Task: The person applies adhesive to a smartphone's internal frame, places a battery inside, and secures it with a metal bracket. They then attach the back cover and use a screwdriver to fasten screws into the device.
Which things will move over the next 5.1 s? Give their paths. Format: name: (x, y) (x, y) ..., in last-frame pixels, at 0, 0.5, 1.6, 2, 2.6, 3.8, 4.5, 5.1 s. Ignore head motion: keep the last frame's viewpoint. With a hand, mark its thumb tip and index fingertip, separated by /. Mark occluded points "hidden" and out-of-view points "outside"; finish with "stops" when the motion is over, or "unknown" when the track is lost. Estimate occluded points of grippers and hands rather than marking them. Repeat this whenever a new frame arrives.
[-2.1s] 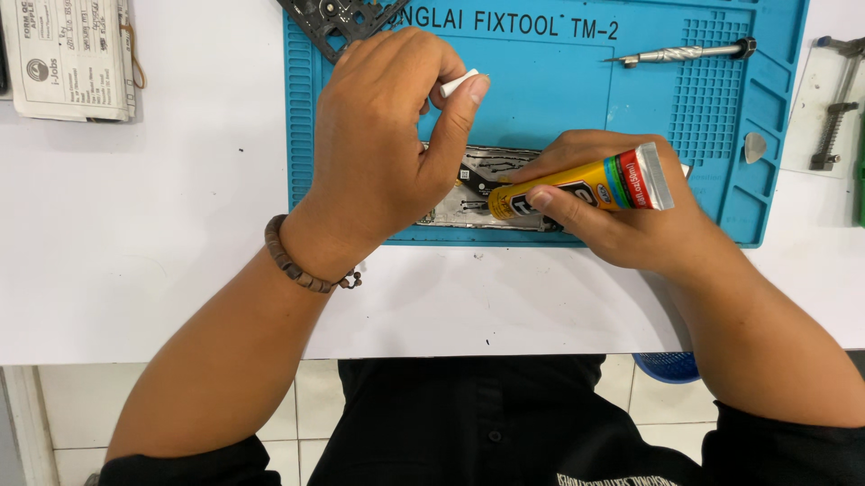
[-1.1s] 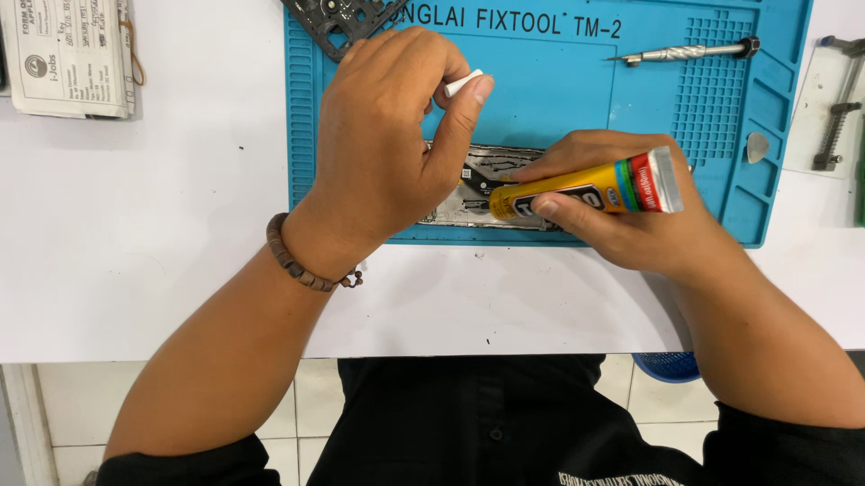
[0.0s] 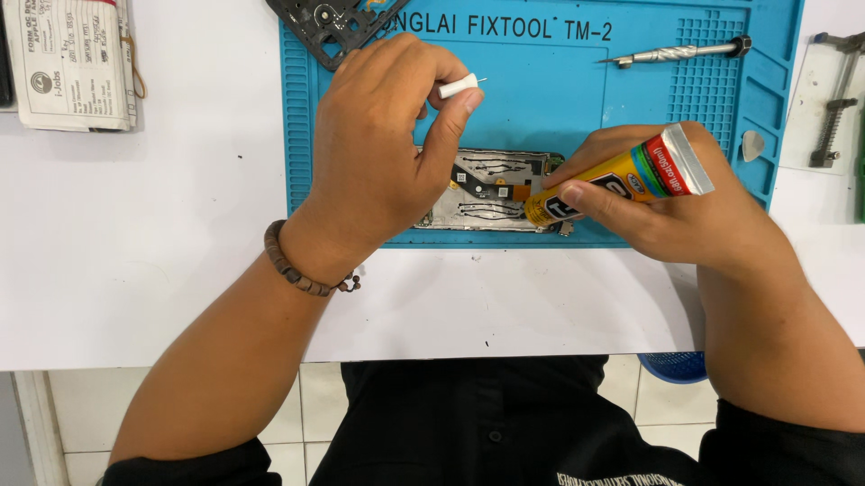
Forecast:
yellow T-7000 glue tube: (615, 181) (691, 125) (672, 99) (671, 99) (680, 109) (664, 131) (672, 135) outside
white glue cap: (458, 86) (471, 85) (514, 129) (514, 129) (520, 133) (537, 152) (550, 174) (432, 30)
phone battery: hidden (613, 190) (613, 190) (613, 190) (613, 190) (613, 190) (613, 190) (632, 182)
left hand: (468, 87)/(456, 102) (471, 92)/(482, 81) (517, 133)/(520, 132) (518, 133)/(520, 132) (514, 134)/(506, 154) (540, 162)/(519, 165) (548, 187)/(537, 168) (426, 35)/(428, 50)
right hand: (560, 190)/(547, 188) (649, 133)/(610, 119) (663, 109)/(616, 85) (660, 109)/(614, 86) (651, 128)/(620, 85) (619, 160)/(596, 108) (646, 177)/(604, 105) (637, 212)/(667, 131)

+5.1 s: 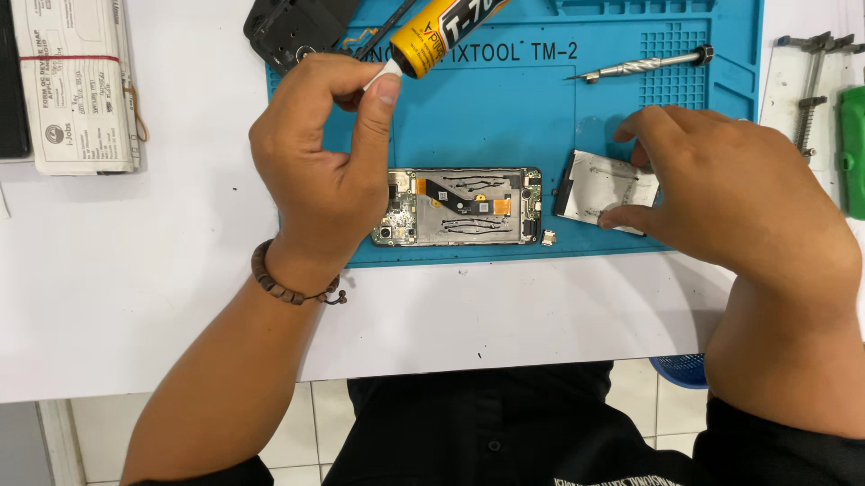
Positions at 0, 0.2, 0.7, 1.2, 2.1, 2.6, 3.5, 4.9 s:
yellow T-7000 glue tube: (446, 27) (474, 27) (469, 47) (455, 20) outside outside outside hidden
white glue cap: (385, 73) (402, 74) (406, 76) (387, 52) outside outside hidden hidden
phone battery: (608, 192) (613, 195) (691, 96) (634, 96) (516, 193) (494, 212) (452, 210) (454, 211)
left hand: (381, 77)/(388, 88) (394, 78)/(397, 95) (402, 77)/(401, 103) (379, 55)/(385, 67) outside unknown
right hand: (616, 220)/(638, 141) (616, 217)/(630, 170) (713, 90)/(685, 83) (714, 67)/(606, 51) (507, 231)/(496, 167) (476, 249)/(474, 187) (443, 250)/(430, 191) (443, 246)/(431, 193)

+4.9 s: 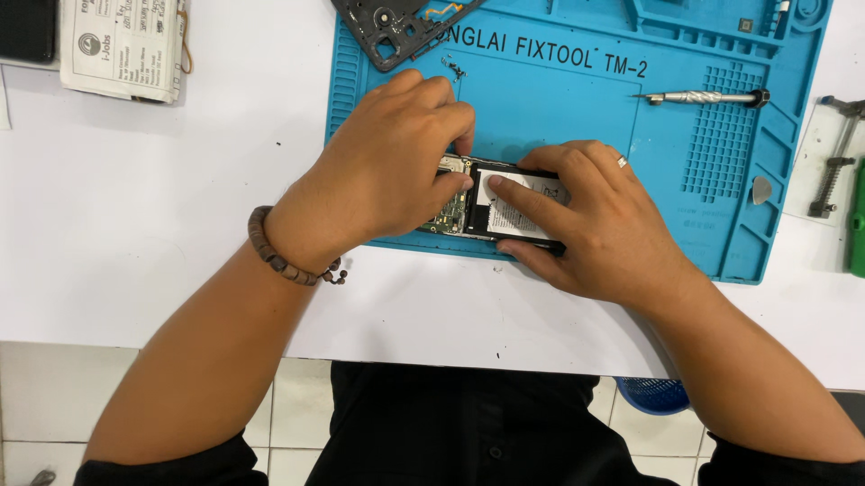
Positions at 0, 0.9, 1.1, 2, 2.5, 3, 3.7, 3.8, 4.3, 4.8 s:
small metal bracket: (599, 247) (599, 247) (599, 247) (599, 247) (599, 247) (593, 250) (595, 244) (584, 235) (582, 231) (578, 231)
left hand: (467, 180)/(454, 156) (477, 189)/(458, 153) (495, 205)/(499, 151) (488, 208)/(493, 155) (508, 217)/(511, 155) stops
right hand: (498, 239)/(498, 183) (514, 234)/(498, 184) (564, 208)/(558, 170) (558, 204)/(554, 183) (602, 261)/(613, 231) (586, 265)/(598, 253) (601, 245)/(600, 251) (593, 240)/(588, 241) (586, 233)/(590, 236) (581, 237)/(590, 231)

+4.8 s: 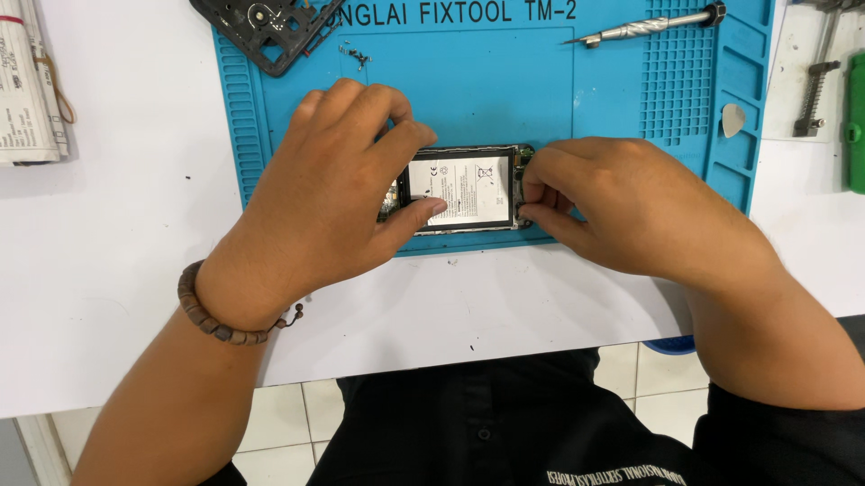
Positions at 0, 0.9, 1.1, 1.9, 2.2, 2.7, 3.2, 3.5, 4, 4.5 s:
black plastic phone midframe: (278, 27) (278, 27) (278, 27) (278, 27) (278, 27) (278, 27) outside (358, 4) outside (314, 20)
dark gray phone back cover: outside outside outside outside outside outside outside outside outside (264, 11)
left hand: (439, 208)/(426, 143) (438, 235)/(432, 143) (438, 238)/(435, 142) (438, 243)/(438, 140) (433, 202)/(417, 122) (301, 56)/outside (221, 45)/(295, 21) (212, 30)/(313, 55) (312, 53)/outside (320, 65)/outside
right hand: (535, 211)/(543, 203) (532, 212)/(537, 192) (531, 210)/(536, 190) (533, 211)/(535, 198) (533, 214)/(536, 200) (531, 210)/(535, 200) (531, 207)/(537, 198) (531, 208)/(537, 199) (558, 208)/(548, 198) (541, 221)/(550, 221)

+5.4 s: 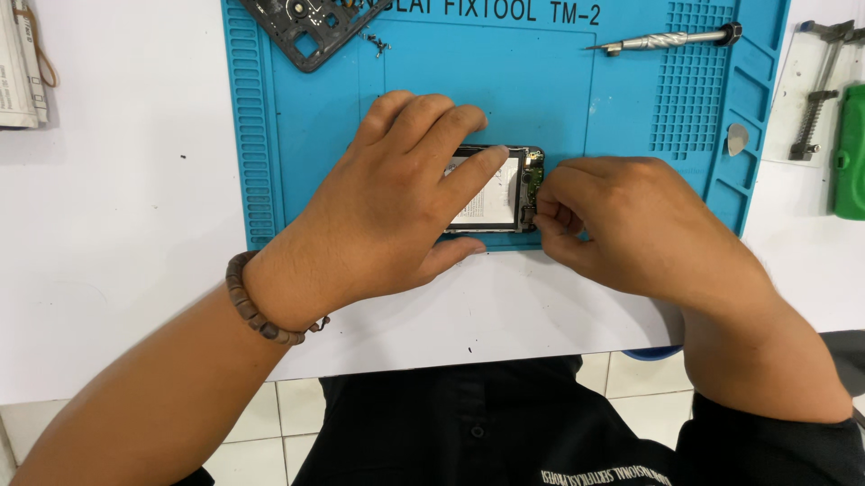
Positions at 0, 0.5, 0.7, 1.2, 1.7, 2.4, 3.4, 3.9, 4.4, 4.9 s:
opened smartphone body: (473, 190) (473, 190) (473, 190) (473, 190) (473, 190) (473, 190) (473, 190) (473, 190) (473, 190) (454, 193)
left hand: (476, 255)/(493, 153) (514, 250)/(516, 188) (525, 229)/(516, 229) (531, 214)/(530, 205) (503, 240)/(514, 163) (494, 255)/(509, 164) (486, 243)/(508, 162) (489, 243)/(508, 163) (426, 208)/(431, 85) (390, 135)/(384, 54)
right hand: (557, 217)/(561, 223) (546, 221)/(555, 226) (535, 229)/(552, 230) (545, 213)/(546, 200) (551, 209)/(551, 204) (538, 210)/(538, 205) (539, 206)/(544, 206) (538, 216)/(551, 204) (540, 214)/(552, 200) (481, 239)/(495, 134)

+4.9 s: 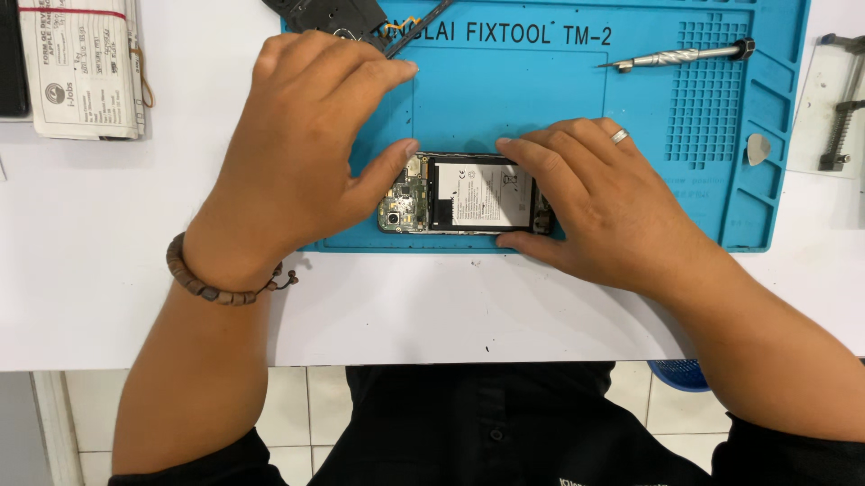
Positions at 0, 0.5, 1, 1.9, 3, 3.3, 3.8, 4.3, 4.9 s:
opened smartphone body: (468, 194) (504, 181) (502, 181) (493, 182) stops
black plastic phone midframe: (372, 24) (372, 24) (372, 24) (393, 9) (517, 44) (560, 137) (544, 269) (516, 292) (518, 281)
left hand: (412, 144)/(407, 76) (414, 130)/(407, 66) (447, 152)/(444, 106) (385, 76)/outside (448, 134)/(420, 44) (461, 173)/(465, 78) (431, 263)/(432, 258) (437, 286)/(436, 290) (436, 278)/(437, 282)
right hand: (496, 241)/(507, 144) (535, 224)/(549, 159) (539, 216)/(545, 182) (533, 226)/(533, 149) (756, 69)/outside (658, 141)/(655, 132) (649, 288)/(616, 248) (492, 187)/(494, 184) (497, 183)/(492, 184)

